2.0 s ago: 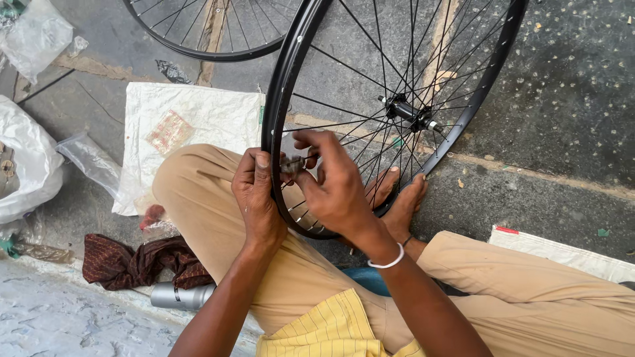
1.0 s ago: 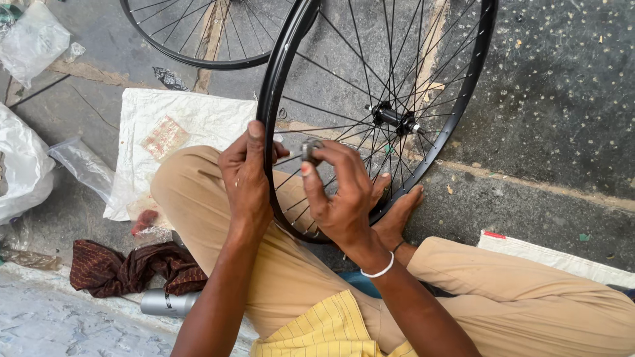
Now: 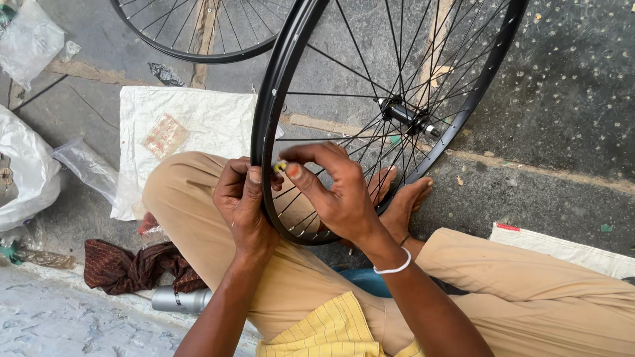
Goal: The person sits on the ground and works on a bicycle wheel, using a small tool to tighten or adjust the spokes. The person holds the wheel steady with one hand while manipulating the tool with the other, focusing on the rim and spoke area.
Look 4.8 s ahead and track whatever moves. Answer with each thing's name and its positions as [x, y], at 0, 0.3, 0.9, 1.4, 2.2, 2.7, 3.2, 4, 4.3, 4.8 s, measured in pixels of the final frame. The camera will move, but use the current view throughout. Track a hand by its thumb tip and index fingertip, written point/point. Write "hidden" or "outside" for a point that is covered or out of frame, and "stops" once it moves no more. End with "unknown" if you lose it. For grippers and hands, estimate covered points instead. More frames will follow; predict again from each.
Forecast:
black spoked bicycle wheel: [402, 114] [407, 114] [397, 111] [396, 112] [400, 107] [394, 109] [398, 110] [402, 107] [405, 107] [345, 131]
small round metal spoke wrench: [281, 168] [284, 167] [275, 165] [274, 162] [280, 159] [272, 158] [276, 160] [278, 163] [283, 163] [304, 173]
left hand: [253, 171]/[261, 174] [257, 172]/[271, 162] [249, 162]/[255, 155] [250, 159]/[266, 149] [251, 168]/[262, 151] [248, 162]/[262, 151] [251, 166]/[273, 152] [249, 161]/[265, 154] [253, 163]/[264, 154] [237, 152]/[254, 179]
right hand: [286, 172]/[284, 156] [282, 180]/[289, 160] [287, 165]/[287, 153] [278, 172]/[285, 161] [276, 169]/[284, 150] [277, 173]/[288, 167] [277, 168]/[284, 160] [282, 173]/[286, 162] [287, 165]/[287, 149] [295, 180]/[311, 157]

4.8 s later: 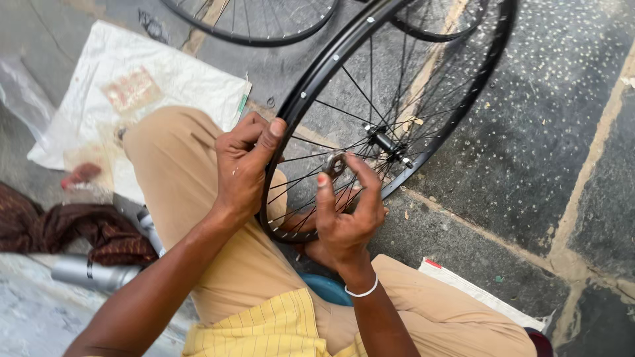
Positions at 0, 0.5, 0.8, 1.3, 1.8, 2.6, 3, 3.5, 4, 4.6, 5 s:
black spoked bicycle wheel: [385, 142] [390, 121] [386, 121] [396, 121] [397, 122] [397, 124] [410, 131] [420, 132] stops
small round metal spoke wrench: [335, 166] [301, 151] [300, 150] [302, 146] [299, 151] [299, 146] [331, 138] [306, 131] [308, 128] [303, 124] [295, 128]
left hand: [280, 124]/[276, 156] [282, 133]/[285, 150] [273, 131]/[283, 141] [278, 128]/[287, 144] [278, 130]/[289, 140] [280, 127]/[285, 140] [291, 111]/[292, 133] [280, 111]/[285, 122] [280, 115]/[283, 119] [279, 117]/[283, 119] [279, 120]/[283, 112]
right hand: [324, 169]/[347, 153] [311, 155]/[308, 142] [295, 161]/[301, 132] [293, 164]/[311, 142] [301, 150]/[307, 119] [284, 169]/[289, 140] [322, 155]/[345, 135] [317, 148]/[315, 128] [305, 140]/[321, 120] [292, 153]/[297, 110] [299, 139]/[301, 104]

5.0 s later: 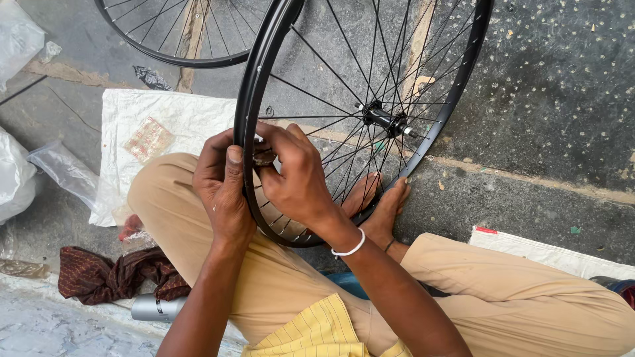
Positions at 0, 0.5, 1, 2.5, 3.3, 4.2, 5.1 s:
black spoked bicycle wheel: [381, 118] [380, 118] [359, 122] [380, 115] [374, 118] [374, 116] [390, 116]
small round metal spoke wrench: [263, 153] [262, 148] [308, 143] [282, 166] [279, 166] [306, 151] [274, 160]
left hand: [234, 155]/[241, 144] [238, 150]/[247, 150] [234, 127]/[251, 157] [254, 164]/[262, 161] [251, 168]/[271, 161] [246, 131]/[266, 154] [247, 154]/[256, 157]
right hand: [272, 161]/[261, 129] [264, 181]/[251, 138] [298, 159]/[316, 139] [298, 170]/[288, 144] [281, 177]/[290, 153] [295, 163]/[314, 136] [284, 175]/[284, 162]

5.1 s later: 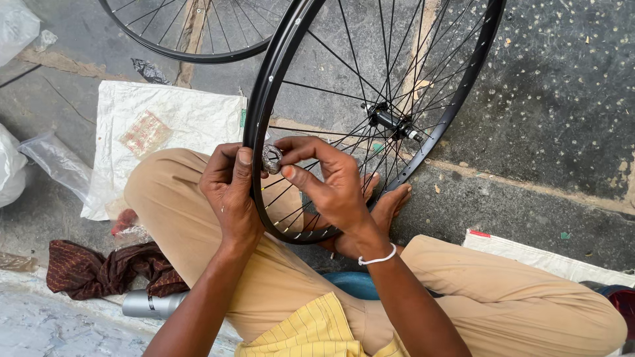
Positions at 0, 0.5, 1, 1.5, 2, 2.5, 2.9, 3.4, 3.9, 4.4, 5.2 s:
black spoked bicycle wheel: [388, 119] [390, 119] [390, 120] [379, 126] [363, 118] [368, 122] [373, 122] [372, 120] [374, 122] [381, 129] [380, 121]
small round metal spoke wrench: [272, 159] [276, 162] [276, 157] [271, 168] [311, 190] [272, 180] [271, 177] [271, 179] [271, 177] [284, 184] [258, 159]
left hand: [244, 151]/[253, 155] [247, 155]/[255, 154] [247, 152]/[257, 153] [209, 131]/[248, 139] [261, 164]/[266, 189] [251, 163]/[263, 172] [244, 166]/[259, 165] [246, 174]/[261, 173] [245, 168]/[259, 171] [247, 151]/[258, 141] [227, 158]/[234, 155]
right hand: [282, 174]/[281, 161] [286, 159]/[286, 123] [268, 180]/[262, 150] [271, 175]/[278, 160] [299, 200]/[321, 186] [273, 190]/[272, 169] [273, 198]/[271, 181] [278, 185]/[281, 144] [274, 197]/[271, 183] [284, 191]/[288, 180] [271, 175]/[265, 161]

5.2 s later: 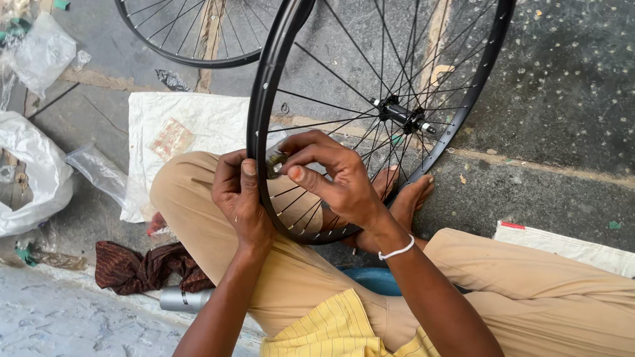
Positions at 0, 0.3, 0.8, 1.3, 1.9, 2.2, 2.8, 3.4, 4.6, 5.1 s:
black spoked bicycle wheel: [399, 114] [396, 113] [398, 114] [397, 117] [393, 122] [381, 106] [390, 112] [393, 113] [382, 111] [402, 116]
small round metal spoke wrench: [275, 161] [273, 162] [282, 167] [283, 175] [292, 155] [321, 139] [292, 168] [285, 171] [290, 159] [307, 162]
left hand: [246, 161]/[253, 158] [250, 166]/[257, 162] [254, 165]/[261, 161] [252, 164]/[262, 165] [222, 133]/[264, 135] [256, 131]/[275, 156] [264, 164]/[279, 169] [262, 163]/[279, 162] [254, 120]/[279, 146] [266, 166]/[276, 168]
right hand: [288, 176]/[282, 163] [279, 193]/[266, 153] [292, 162]/[285, 130] [283, 191]/[272, 169] [291, 167]/[294, 150] [315, 158]/[332, 131] [294, 181]/[297, 170] [293, 194]/[287, 177] [299, 177]/[302, 161] [312, 172]/[312, 148]

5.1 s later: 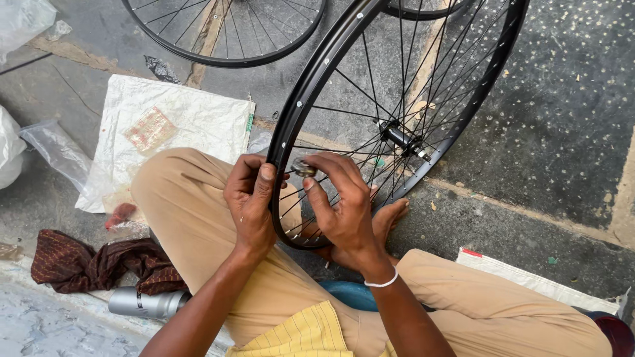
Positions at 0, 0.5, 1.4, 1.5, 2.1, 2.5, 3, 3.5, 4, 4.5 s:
small round metal spoke wrench: [304, 168] [286, 178] [292, 178] [290, 176] [293, 171] [300, 168] [303, 178] [293, 188] stops
left hand: [266, 167]/[272, 170] [260, 171]/[268, 168] [264, 169]/[270, 168] [267, 171]/[273, 169] [267, 165]/[274, 165] [243, 136]/[273, 142] [276, 177]/[286, 181] [272, 173]/[281, 181] stops
right hand: [308, 178]/[310, 156] [291, 186]/[292, 163] [289, 183]/[295, 157] [297, 180]/[297, 149] [289, 190]/[288, 163] [300, 180]/[306, 168] [302, 199]/[311, 165] [290, 209]/[287, 186] [310, 188]/[311, 145] [294, 203]/[290, 183]

